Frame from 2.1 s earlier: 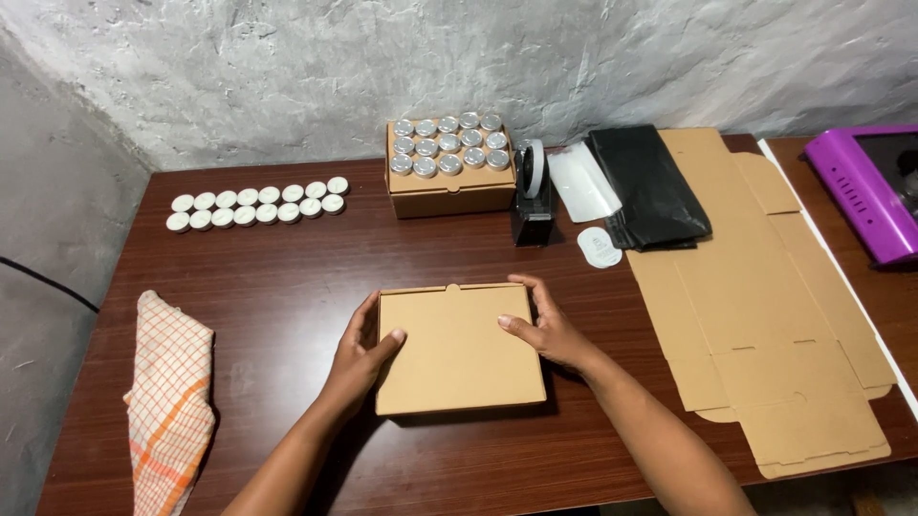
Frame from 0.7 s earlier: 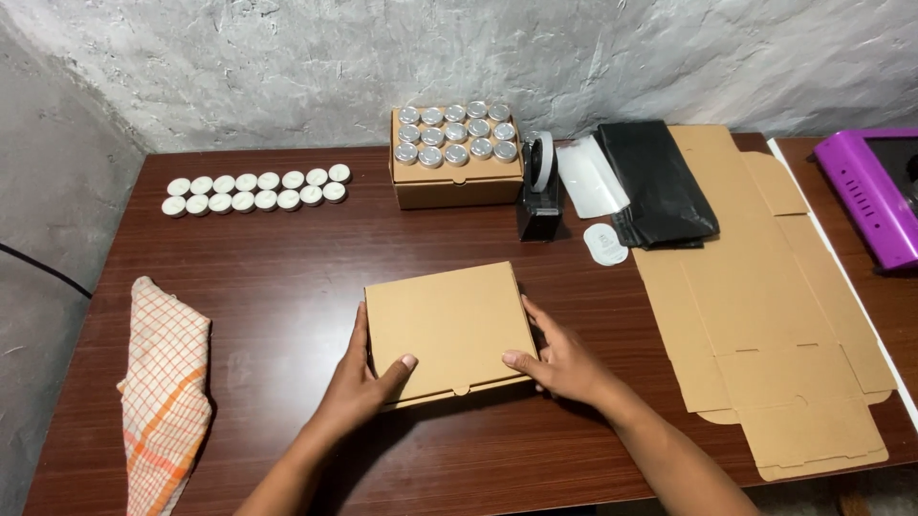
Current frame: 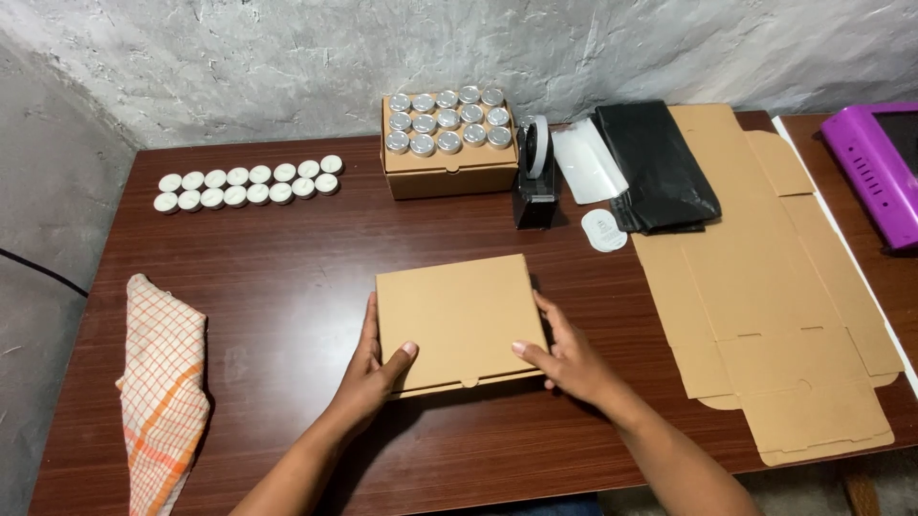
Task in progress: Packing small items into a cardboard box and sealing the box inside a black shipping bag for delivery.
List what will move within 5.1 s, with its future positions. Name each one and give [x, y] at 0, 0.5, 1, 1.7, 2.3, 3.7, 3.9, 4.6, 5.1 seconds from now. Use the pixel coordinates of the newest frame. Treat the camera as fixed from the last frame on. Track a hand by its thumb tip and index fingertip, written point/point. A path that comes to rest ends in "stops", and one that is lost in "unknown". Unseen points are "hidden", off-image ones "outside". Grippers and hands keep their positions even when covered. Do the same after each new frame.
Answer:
closed brown cardboard box: [460, 324] [546, 318] [603, 321] stops
black plastic shipping bag: [657, 163] [657, 163] [657, 163] [657, 163] [653, 166] [646, 46] [528, 65] [360, 225] [322, 257]
left hand: [411, 344]/[371, 294] [481, 337]/[452, 276] [541, 343]/[506, 277] [517, 359]/[503, 304] [311, 324]/[309, 306] [343, 329]/[347, 311] [359, 330]/[361, 306] [323, 300]/[328, 291] [253, 304]/[258, 296]
right hand: [514, 347]/[533, 292] [607, 342]/[615, 293] [658, 346]/[664, 296] [690, 295]/[664, 303] [686, 205]/[726, 199] [791, 76]/[781, 88] [665, 111]/[663, 107] [488, 206]/[497, 213] [454, 336]/[468, 306]

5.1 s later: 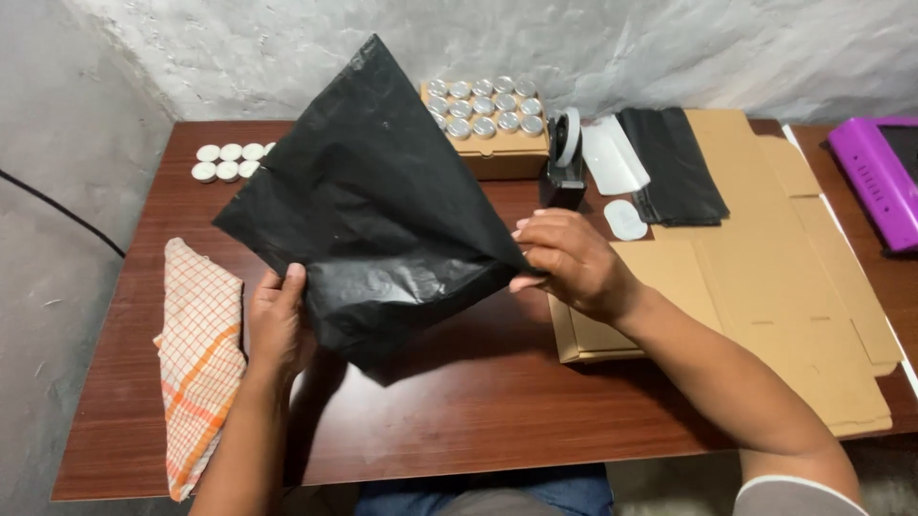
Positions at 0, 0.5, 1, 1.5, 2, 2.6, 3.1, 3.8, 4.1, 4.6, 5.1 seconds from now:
black plastic shipping bag: [373, 215] [388, 229] [369, 274] [384, 305] [389, 308] [369, 308] [362, 312] [366, 307] [357, 304] stops
left hand: [300, 260]/[304, 253] [289, 275]/[292, 273] [248, 296]/[248, 291] [269, 305]/[249, 288] [281, 314]/[269, 281] [320, 332]/[319, 314] [452, 354]/[447, 354] [447, 348]/[442, 328] [463, 327]/[446, 322] [448, 311]/[438, 325] [422, 309]/[413, 322]
right hand: [506, 286]/[521, 258] [542, 228]/[535, 231] [523, 276]/[522, 279] [524, 322]/[503, 321] [520, 341]/[524, 346] [499, 345]/[499, 348] [490, 315]/[466, 300] [479, 307]/[473, 303] [457, 302]/[451, 291] [457, 320]/[457, 304] [466, 337]/[446, 282]

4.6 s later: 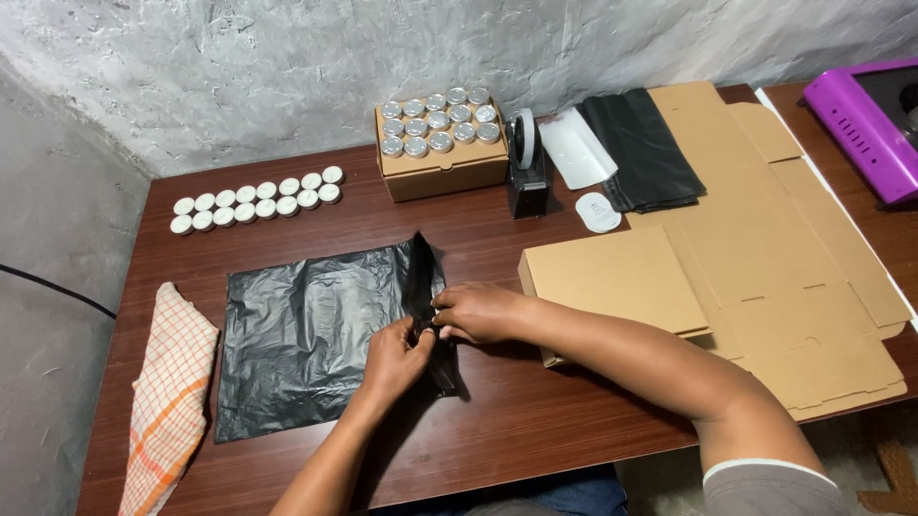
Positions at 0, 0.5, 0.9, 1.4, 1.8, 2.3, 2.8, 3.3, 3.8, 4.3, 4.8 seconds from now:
closed brown cardboard box: [614, 290] [614, 290] [614, 290] [614, 290] [615, 293] [583, 294] [577, 303] [543, 296] [516, 296] [510, 301] [518, 298]
left hand: [429, 331]/[421, 346] [401, 333]/[394, 348] [385, 324]/[377, 347] [416, 325]/[403, 345] [414, 324]/[407, 344] [415, 322]/[403, 343] [417, 323]/[405, 344] [429, 329]/[415, 348] [426, 333]/[415, 355] [431, 325]/[419, 349] [445, 313]/[437, 259]
right hand: [440, 339]/[440, 322] [451, 355]/[426, 302] [454, 346]/[427, 309] [530, 289]/[515, 263] [635, 244]/[634, 223] [607, 246]/[610, 229] [616, 252]/[626, 237] [588, 234]/[610, 235] [553, 237]/[574, 235] [539, 247]/[553, 238] [542, 246]/[537, 235]

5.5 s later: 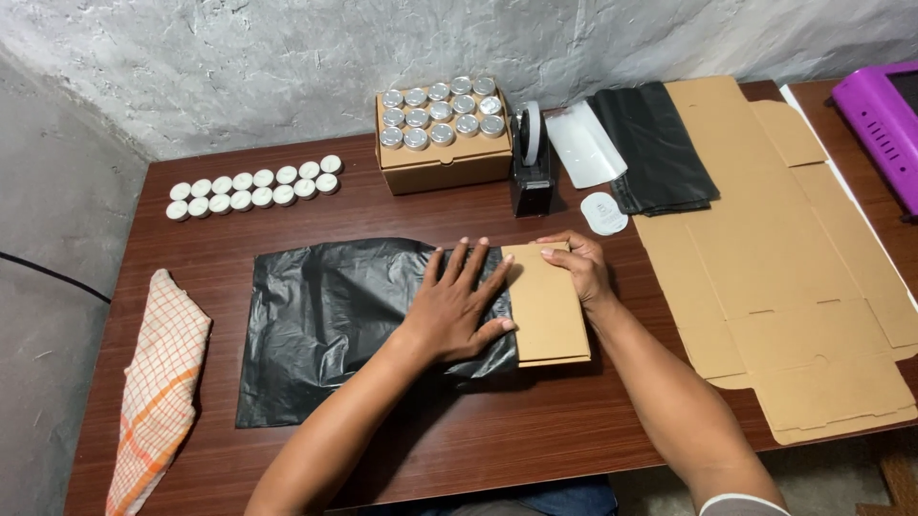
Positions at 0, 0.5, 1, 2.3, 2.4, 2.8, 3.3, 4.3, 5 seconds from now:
black plastic shipping bag: [376, 324] [370, 335] [366, 328] [371, 330] [376, 328] [391, 325] [398, 324] [387, 332] [388, 331]
left hand: [512, 327]/[510, 261] [506, 303]/[483, 242] [488, 329]/[470, 259] [452, 387]/[472, 319] [459, 381]/[477, 321] [492, 358]/[517, 328] [504, 355]/[527, 328] [485, 323]/[459, 262] [462, 268]/[448, 265]
right hand: [545, 252]/[540, 237] [541, 254]/[534, 240] [544, 254]/[536, 239] [540, 252]/[534, 238] [544, 251]/[538, 238] [548, 250]/[543, 239] [544, 250]/[538, 238] [537, 250]/[525, 249] [516, 231]/[494, 250]

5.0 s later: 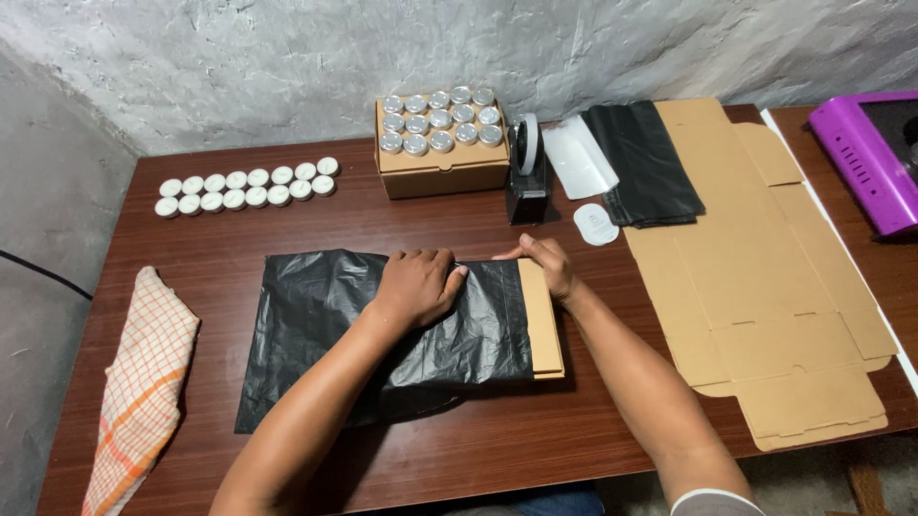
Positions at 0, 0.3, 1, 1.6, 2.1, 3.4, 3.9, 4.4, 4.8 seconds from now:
black plastic shipping bag: [386, 333] [388, 330] [389, 331] [387, 329] [385, 327] [380, 320] [381, 322] [387, 320] [391, 312]
left hand: [462, 272]/[446, 268] [479, 293]/[466, 261] [493, 377]/[509, 344] [503, 379]/[509, 347] [496, 373]/[502, 336] [488, 385]/[487, 339] [468, 393]/[484, 369] [427, 415]/[340, 358] [396, 398]/[302, 343]
right hand: [516, 236]/[492, 254] [521, 235]/[498, 252] [554, 223]/[512, 258] [524, 252]/[500, 257] [515, 255]/[521, 261] [544, 293]/[495, 253] [517, 324]/[497, 296] [518, 354]/[474, 283] [503, 378]/[477, 301]

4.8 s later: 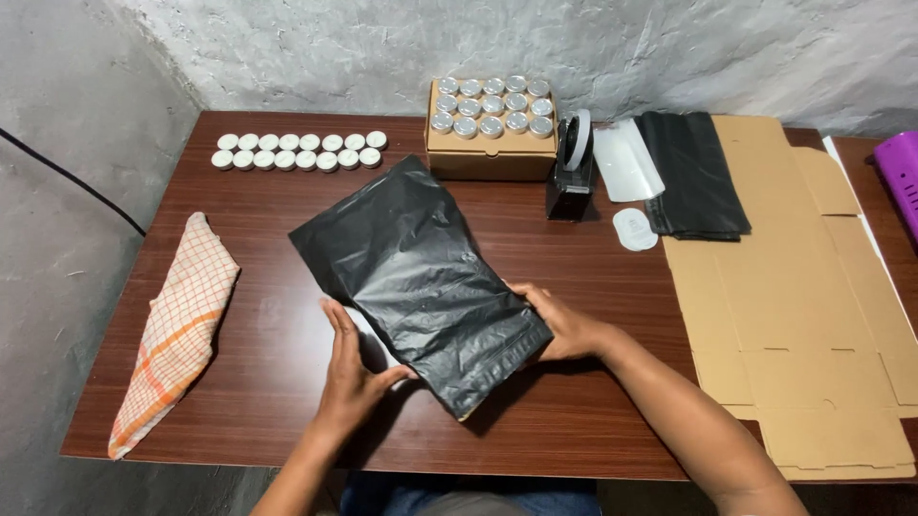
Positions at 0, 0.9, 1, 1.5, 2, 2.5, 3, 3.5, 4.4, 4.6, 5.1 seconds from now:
black plastic shipping bag: [419, 287] [408, 271] [408, 271] [406, 273] [417, 275] [426, 280] [418, 275] [437, 285] [430, 280] stops
left hand: [412, 371]/[331, 304] [411, 403]/[360, 308] [407, 391]/[359, 311] [409, 382]/[349, 322] [419, 378]/[373, 330] [390, 344]/[394, 294] [447, 353]/[433, 301] [406, 284]/[380, 241] [372, 260]/[355, 219] [371, 254]/[353, 213] [395, 269]/[383, 215]
right hand: [519, 367]/[503, 289] [478, 360]/[479, 269] [478, 356]/[477, 271] [479, 339]/[483, 268] [494, 313]/[492, 268] [506, 307]/[500, 260] [513, 284]/[512, 237] [539, 299]/[541, 288] [538, 312]/[540, 307] [538, 323]/[540, 317] [535, 328]/[537, 321]

